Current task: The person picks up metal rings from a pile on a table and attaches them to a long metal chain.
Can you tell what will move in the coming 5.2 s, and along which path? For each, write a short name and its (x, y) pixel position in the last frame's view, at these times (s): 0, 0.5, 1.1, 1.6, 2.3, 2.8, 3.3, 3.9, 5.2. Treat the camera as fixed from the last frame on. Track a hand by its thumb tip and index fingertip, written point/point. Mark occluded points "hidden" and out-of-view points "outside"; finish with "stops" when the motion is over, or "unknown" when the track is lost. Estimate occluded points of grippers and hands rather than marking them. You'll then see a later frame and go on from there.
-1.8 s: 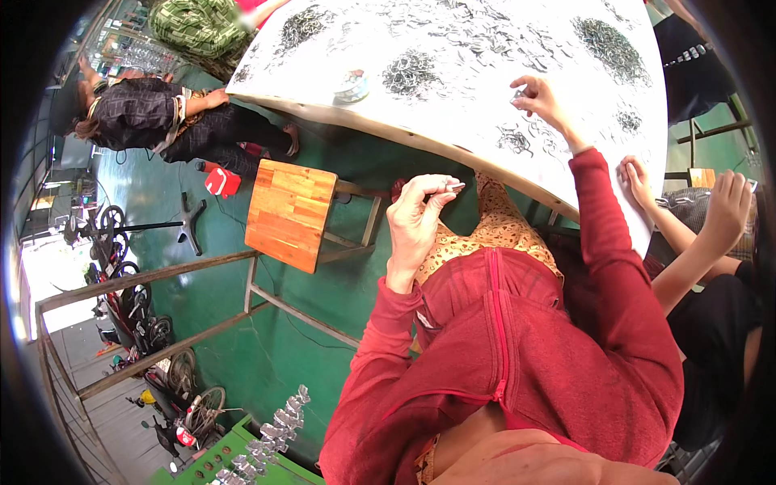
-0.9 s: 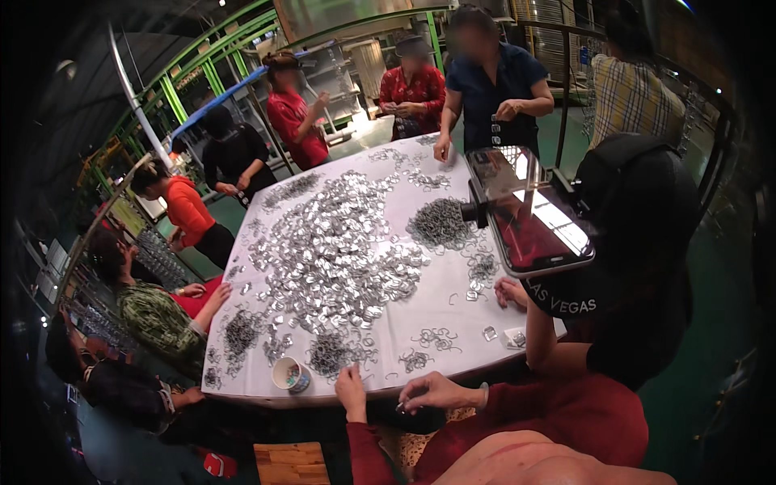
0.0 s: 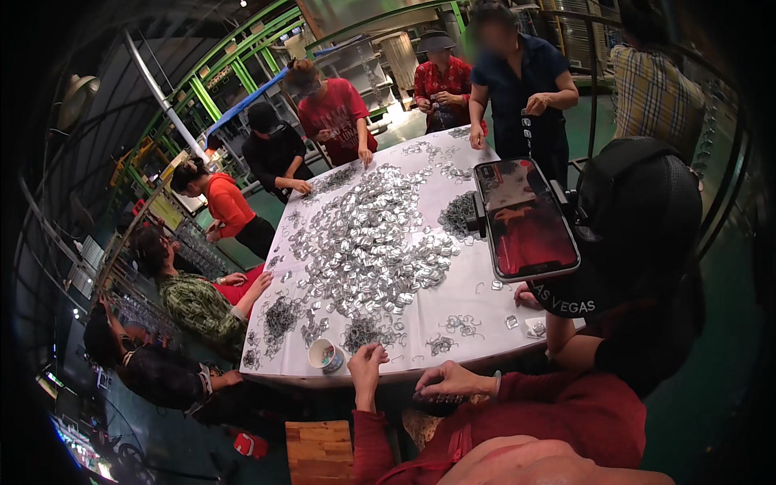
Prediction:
chain of linked metal buckles and hooks: (439, 398) (426, 386) (428, 394) (432, 386) (430, 382) (419, 389) (430, 396) (431, 411) (431, 411)
square silver buckle: hidden hidden hidden (450, 261) (423, 372) hidden hidden hidden hidden
left hand: (380, 348)/(381, 345) (424, 388)/(421, 387) (426, 397)/(422, 396) (427, 392)/(424, 389) (428, 383)/(425, 381) (382, 360)/(380, 357) (381, 329)/(376, 328) (351, 316)/(346, 307) (405, 341)/(399, 342)
right hand: (424, 393)/(418, 391) (430, 385)/(426, 382) (456, 283)/(453, 282) (451, 267)/(443, 255) (429, 369)/(421, 365) (433, 391)/(426, 389) (439, 393)/(430, 392) (438, 410)/(433, 407) (440, 413)/(433, 411)

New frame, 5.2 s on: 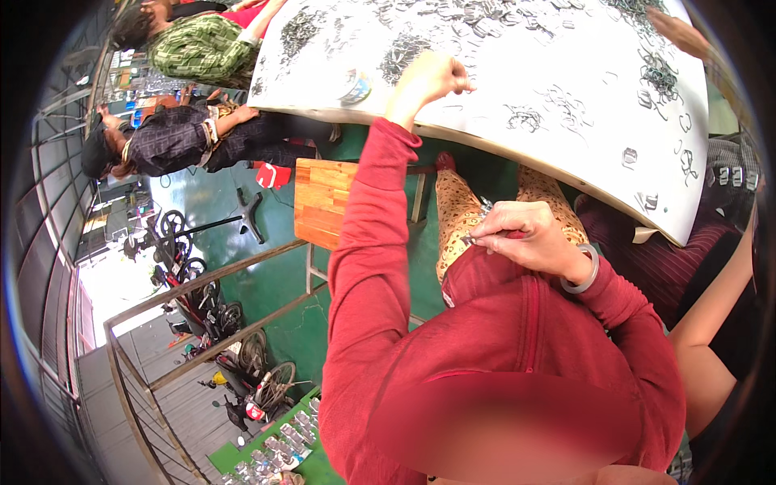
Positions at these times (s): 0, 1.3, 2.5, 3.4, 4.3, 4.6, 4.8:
chain of linked metal buckles and hooks: (473, 234) (466, 228) (500, 199) (485, 197) (478, 199) (476, 201) (462, 212)
left hand: (474, 89)/(464, 86) (408, 49)/(406, 45) (541, 134)/(542, 129) (422, 58)/(418, 56) (433, 41)/(428, 42) (436, 46)/(433, 48) (414, 43)/(409, 42)
right hand: (483, 244)/(475, 237) (482, 230)/(472, 225) (485, 246)/(477, 242) (487, 237)/(478, 229) (482, 228)/(473, 220) (485, 228)/(474, 220) (477, 214)/(467, 207)

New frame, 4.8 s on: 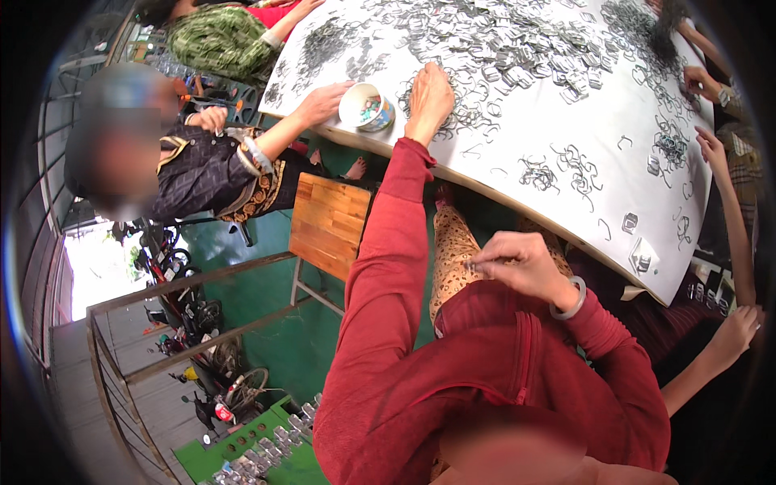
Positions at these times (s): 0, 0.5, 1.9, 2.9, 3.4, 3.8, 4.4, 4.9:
chain of linked metal buckles and hooks: (470, 264) (465, 216) (481, 223) (485, 231) (484, 218) (478, 232) (476, 220) (480, 228)
square silver buckle: hidden hidden hidden (522, 168) (493, 208) hidden hidden hidden
curved wire hook: hidden hidden hidden hidden hidden hidden (456, 167) (474, 221)
left hand: (443, 79)/(438, 77) (453, 197)/(455, 187) (459, 221)/(457, 216) (471, 218)/(473, 214) (480, 217)/(469, 196) (439, 119)/(437, 114) (454, 182)/(455, 177) (471, 226)/(469, 220)
right hand: (484, 268)/(476, 261) (482, 209)/(477, 198) (646, 209)/(648, 199) (529, 172)/(523, 155) (504, 213)/(503, 198) (492, 243)/(486, 231) (488, 222)/(482, 210) (490, 230)/(481, 216)

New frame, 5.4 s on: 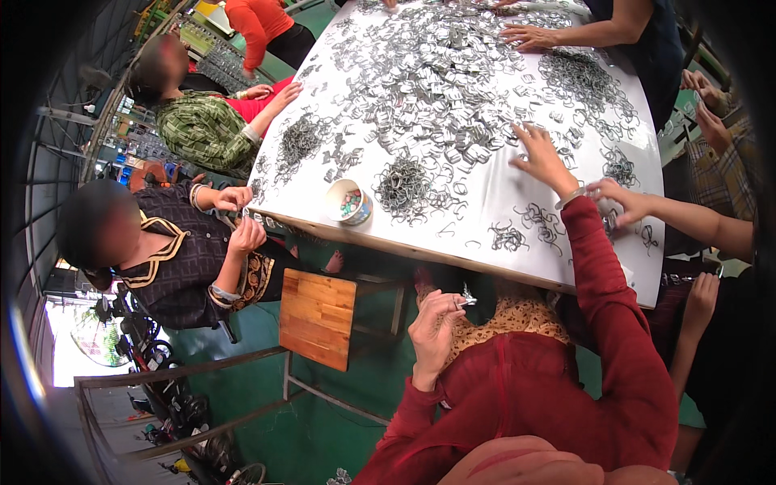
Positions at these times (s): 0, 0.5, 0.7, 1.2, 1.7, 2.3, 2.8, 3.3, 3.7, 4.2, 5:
square silver buckle: hidden (528, 154) (535, 134) (521, 147) (522, 169) (523, 172) (515, 162) (515, 163) (468, 263) (458, 278) hidden
left hand: (460, 307)/(455, 309) (461, 307)/(458, 307) (462, 307)/(458, 307) (473, 308)/(466, 307) (471, 311)/(466, 308) (470, 312)/(463, 309) (466, 310)/(460, 309) (467, 309)/(463, 309) (467, 299)/(464, 296) (461, 295)/(457, 291) (406, 193)/(403, 190)
right hand: (517, 151)/(514, 120) (534, 154)/(526, 143) (533, 132)/(536, 123) (530, 150)/(522, 135) (534, 162)/(530, 158) (530, 162)/(529, 163) (523, 155)/(520, 154) (523, 149)/(521, 154) (478, 262)/(475, 253) (471, 276)/(465, 266) (473, 290)/(466, 282)

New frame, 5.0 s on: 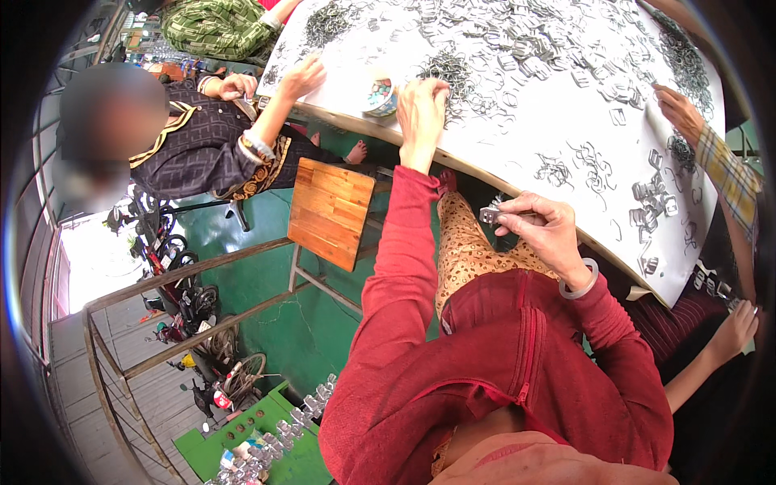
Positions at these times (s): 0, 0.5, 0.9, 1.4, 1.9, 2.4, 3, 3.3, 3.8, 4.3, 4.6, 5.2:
chain of linked metal buckles and hooks: (491, 213) (490, 237) (487, 240) (489, 218) (496, 209) (498, 218) (504, 205) (498, 211) (498, 224) (503, 206) (507, 223) (511, 210)
curved wire hook: hidden hidden hidden (471, 164) (493, 186) hidden hidden hidden hidden hidden hidden hidden
left hand: (446, 91)/(443, 87) (455, 88)/(449, 89) (442, 92)/(433, 93) (465, 173)/(462, 164) (493, 201)/(486, 192) (488, 219)/(481, 216) (499, 209)/(495, 203) (500, 220)/(492, 200) (488, 100)/(485, 97) (487, 184)/(486, 177) (508, 211)/(502, 203) (505, 211)/(502, 206)
right hand: (506, 220)/(500, 209) (506, 238)/(499, 229) (501, 242)/(494, 234) (508, 206)/(504, 197) (510, 204)/(506, 192) (609, 121)/(614, 108) (515, 198)/(511, 181) (514, 204)/(512, 188) (509, 225)/(506, 214) (516, 207)/(512, 195) (516, 217)/(513, 201) (598, 141)/(608, 142)

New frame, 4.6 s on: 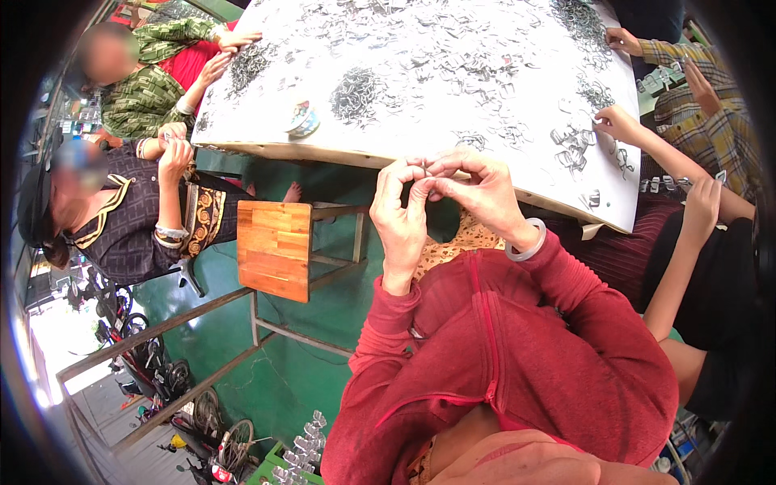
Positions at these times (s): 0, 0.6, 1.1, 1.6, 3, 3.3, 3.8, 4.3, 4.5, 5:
chain of linked metal buckles and hooks: (432, 189) (434, 179) (438, 172) (425, 187) (425, 213) (440, 180) (428, 185) (422, 189) (422, 187) (448, 196)
square silver buckle: hidden (509, 120) (431, 159) hidden hidden hidden hidden hidden hidden hidden
square silver buckle: hidden hidden hidden hidden hidden hidden hidden hidden (478, 132) (442, 174)
left hand: (430, 177)/(422, 173) (428, 182)/(424, 177) (428, 177)/(424, 172) (390, 151)/(385, 144) (411, 155)/(408, 148) (435, 190)/(427, 183) (418, 186)/(413, 185) (411, 194)/(408, 189) (416, 191)/(412, 186) (443, 192)/(439, 190)
right hand: (439, 179)/(431, 167) (507, 110)/(517, 108) (443, 163)/(434, 148) (440, 190)/(432, 179) (452, 181)/(449, 169) (448, 180)/(444, 170) (538, 91)/(534, 80) (516, 91)/(512, 79) (477, 133)/(478, 118) (456, 173)/(439, 158)

